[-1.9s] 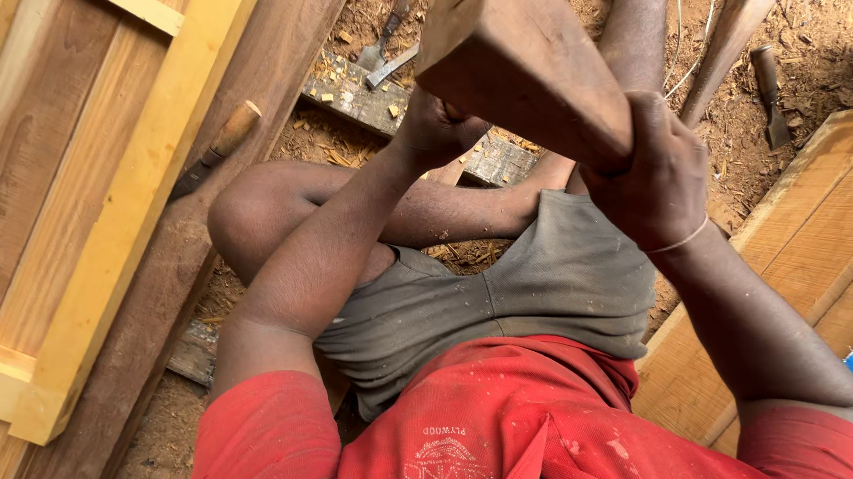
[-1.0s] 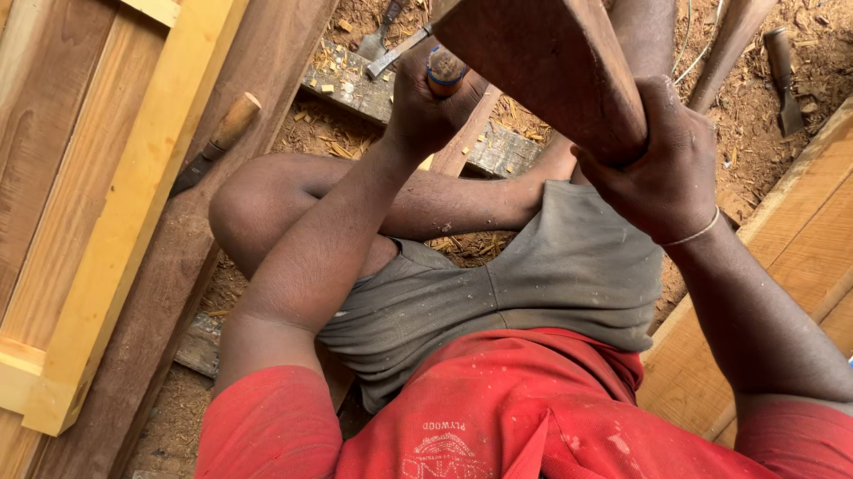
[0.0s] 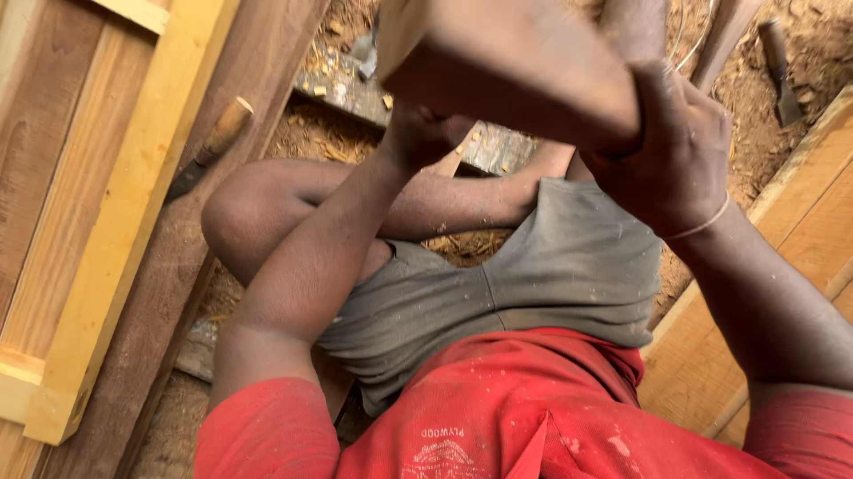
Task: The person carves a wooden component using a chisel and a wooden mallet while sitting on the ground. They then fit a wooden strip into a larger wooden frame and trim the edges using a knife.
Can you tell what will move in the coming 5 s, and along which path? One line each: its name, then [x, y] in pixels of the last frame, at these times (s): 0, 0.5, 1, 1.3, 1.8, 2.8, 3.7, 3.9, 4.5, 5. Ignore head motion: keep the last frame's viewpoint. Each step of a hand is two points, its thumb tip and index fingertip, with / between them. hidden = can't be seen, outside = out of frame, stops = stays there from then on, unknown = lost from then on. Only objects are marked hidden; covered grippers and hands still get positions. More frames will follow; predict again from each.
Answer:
wooden mallet: [533, 73] [558, 72] [558, 78] [571, 77] [540, 90] [527, 92] [534, 73] [590, 57] [551, 77] [520, 80]
chisel with blue-ringed wooden handle: [433, 114] [411, 67] [422, 75] [454, 102] [506, 137] [499, 138] [474, 94] [468, 83] [390, 63] [480, 93]
left hand: [477, 106]/[471, 76] [450, 57]/[434, 70] [468, 70]/[445, 83] [486, 75]/[463, 91] [544, 141]/[526, 119] [531, 140]/[515, 115] [498, 96]/[491, 83] [495, 84]/[484, 86] [419, 21]/[412, 47] [451, 36]/[459, 37]
right hand: [594, 116]/[624, 85] [566, 151]/[608, 107] [558, 150]/[601, 105] [547, 158]/[588, 116] [537, 170]/[534, 163] [524, 153]/[524, 147] [613, 92]/[643, 58] [632, 90]/[670, 54] [542, 171]/[555, 112] [518, 173]/[495, 133]

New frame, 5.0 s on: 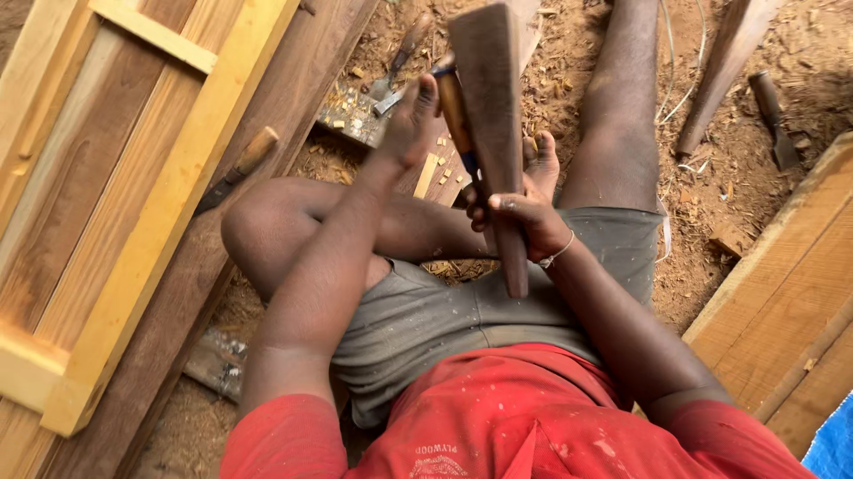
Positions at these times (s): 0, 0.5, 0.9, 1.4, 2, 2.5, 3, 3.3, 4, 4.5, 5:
wooden mallet: [494, 120] [511, 118] [511, 117] [505, 124] [510, 121] [506, 121] [500, 119] [492, 126] [499, 128] [517, 146] [533, 123]
chisel with blue-ringed wooden handle: [458, 130] [484, 124] [486, 123] [481, 131] [485, 123] [482, 126] [478, 120] [474, 127] [478, 131] [491, 146] [473, 112]
left hand: [432, 80]/[445, 80] [424, 174]/[426, 146] [431, 166]/[422, 139] [443, 184]/[427, 157] [419, 170]/[411, 168] [461, 186]/[442, 168] [449, 172]/[442, 163] [454, 185]/[436, 155] [439, 159]/[436, 159] [488, 140]/[466, 149] [482, 95]/[484, 87]
right hand: [491, 204]/[475, 166] [500, 161]/[489, 158] [496, 158]/[492, 164] [492, 167]/[493, 164] [499, 165]/[495, 172] [499, 169]/[500, 159] [493, 165]/[491, 161] [486, 172]/[487, 161] [489, 170]/[486, 169] [512, 188]/[502, 179] [525, 188]/[503, 155]

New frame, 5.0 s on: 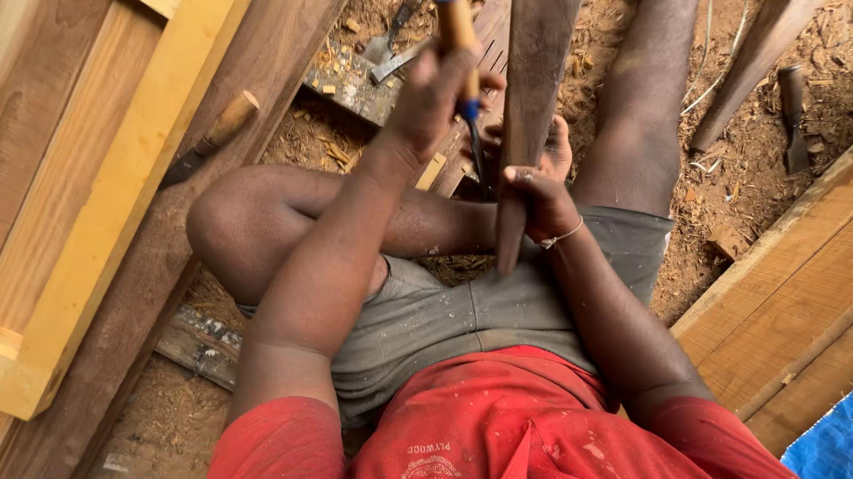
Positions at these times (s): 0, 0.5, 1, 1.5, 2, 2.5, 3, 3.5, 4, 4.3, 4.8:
wooden mallet: [530, 93] [518, 104] [550, 86] [550, 67] [516, 97] [529, 77] [513, 84] [509, 86] [535, 74] [524, 73] [529, 77]
chisel with blue-ringed wooden handle: [462, 73] [431, 72] [428, 82] [437, 99] [440, 98] [443, 97] [446, 99] [449, 101] [452, 103] [452, 108] [457, 112]
left hand: [474, 54]/[477, 43] [469, 81]/[449, 80] [469, 87]/[447, 93] [475, 91]/[459, 93] [487, 106]/[482, 91] [473, 98]/[455, 117] [475, 103]/[472, 81] [478, 106]/[476, 104] [481, 106]/[469, 117] [481, 109]/[476, 102] [486, 112]/[477, 95]
right hand: [514, 170]/[492, 127] [501, 164]/[505, 143] [512, 157]/[538, 114] [613, 109]/[639, 33] [593, 110]/[600, 44] [559, 149]/[593, 68] [587, 125]/[595, 49] [587, 117]/[608, 49] [601, 113]/[614, 38] [598, 115]/[610, 37] [582, 120]/[606, 42]

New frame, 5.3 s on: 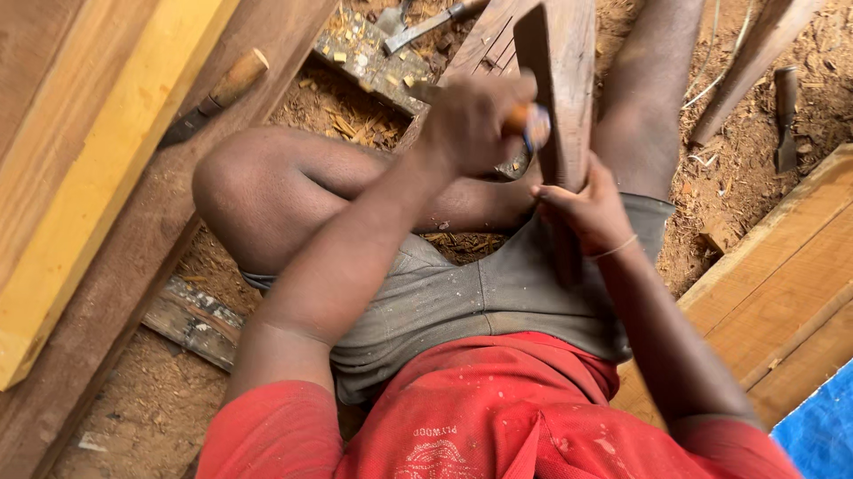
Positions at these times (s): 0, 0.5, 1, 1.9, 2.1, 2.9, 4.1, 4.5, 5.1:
wooden mallet: [562, 106] [541, 122] [535, 117] [538, 118] [537, 118] [542, 118] [596, 52] [589, 96] [576, 74]
chisel with blue-ringed wooden handle: [504, 117] [483, 92] [463, 80] [467, 84] [473, 83] [477, 74] [489, 111] [485, 116] [478, 123]
left hand: [529, 114]/[521, 108] [524, 95]/[493, 98] [509, 84]/[485, 93] [511, 87]/[486, 95] [517, 86]/[492, 95] [521, 76]/[498, 84] [523, 110]/[515, 106] [521, 120]/[522, 106] [515, 124]/[511, 102]
right hand: [536, 192]/[554, 155] [515, 184]/[525, 165] [515, 179]/[527, 161] [518, 181]/[527, 159] [518, 181]/[527, 158] [519, 177]/[530, 153] [661, 129]/[697, 40] [654, 160]/[664, 72] [649, 154]/[664, 69]

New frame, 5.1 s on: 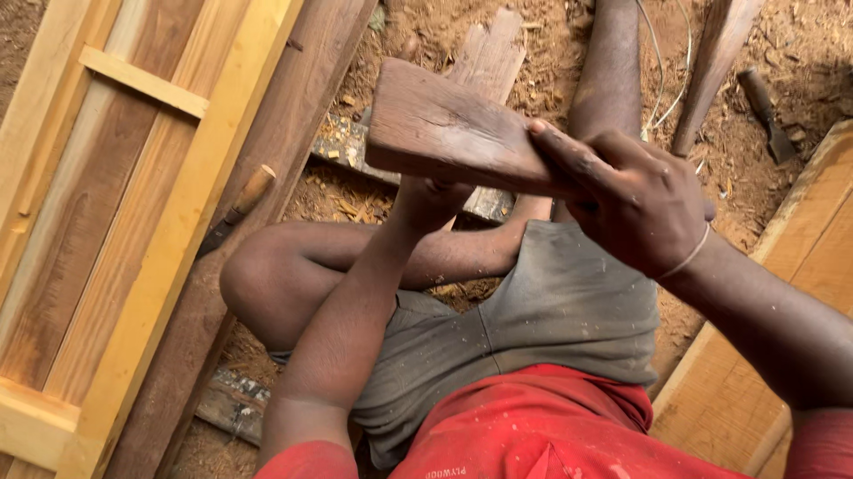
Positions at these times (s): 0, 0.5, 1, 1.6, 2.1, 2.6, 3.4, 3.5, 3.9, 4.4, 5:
wooden mallet: [480, 140] [429, 133] [342, 119] [326, 109] [331, 114] [330, 119] [337, 119] [382, 113] [453, 119] [462, 142] [371, 167]
chisel with blue-ringed wooden handle: [440, 185] hidden hidden hidden hidden hidden [439, 175] [436, 165] [433, 157] [474, 196] [463, 195]
left hand: [471, 179]/[463, 163] [480, 172]/[480, 156] [494, 172]/[491, 145] [504, 186]/[488, 142] [498, 182]/[487, 143] [482, 166]/[482, 139] [468, 166]/[461, 152] [460, 165]/[452, 159] [457, 155]/[437, 151] [496, 197]/[472, 166] [485, 184]/[466, 173]
right hand: [562, 183]/[537, 123] [537, 175]/[492, 118] [438, 202]/[415, 100] [422, 184]/[401, 95] [416, 184]/[394, 93] [421, 184]/[393, 97] [421, 184]/[402, 96] [427, 176]/[427, 86] [478, 179]/[484, 150] [501, 180]/[511, 173] [472, 111]/[488, 99]

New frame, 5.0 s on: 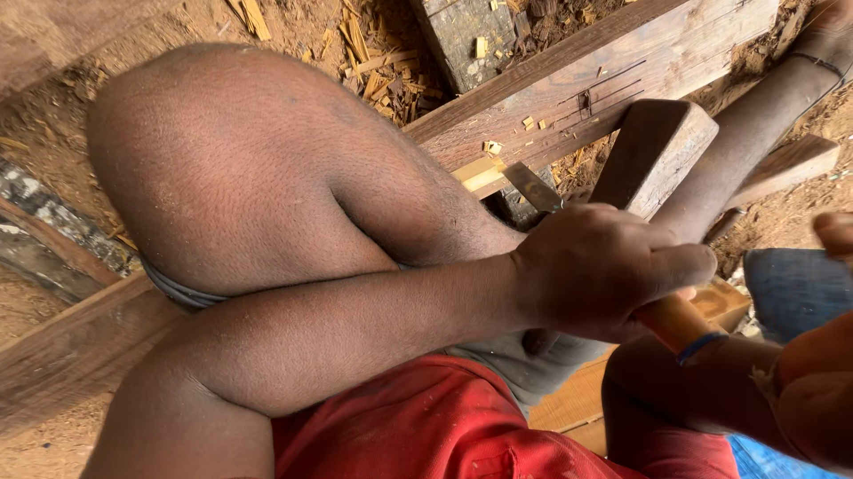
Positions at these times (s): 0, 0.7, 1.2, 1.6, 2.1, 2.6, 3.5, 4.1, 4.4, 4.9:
wooden mallet: [640, 180] [640, 180] [640, 180] [640, 180] [640, 180] [640, 180] [640, 180] [622, 206] [613, 187] [618, 176]
chisel with blue-ringed wooden handle: [633, 286] [639, 278] [639, 262] [605, 253] [606, 246] [609, 231] [605, 205] [599, 88] [656, 139] [649, 162]
left hand: [705, 335]/[683, 278] [669, 325]/[688, 275] [676, 301]/[692, 255] [681, 309]/[666, 266] [671, 295]/[663, 243] [659, 265]/[648, 255] [671, 246]/[658, 240] [683, 83]/[636, 101] [700, 165]/[699, 151] [695, 184]/[666, 176]
right hand: [822, 219]/[820, 197] [650, 310]/[673, 236] [668, 312]/[651, 248] [634, 241]/[611, 222] [647, 247]/[611, 212] [697, 220]/[640, 195] [731, 242]/[668, 205] [578, 217]/[690, 205] [575, 199]/[661, 168] [594, 187]/[654, 151]

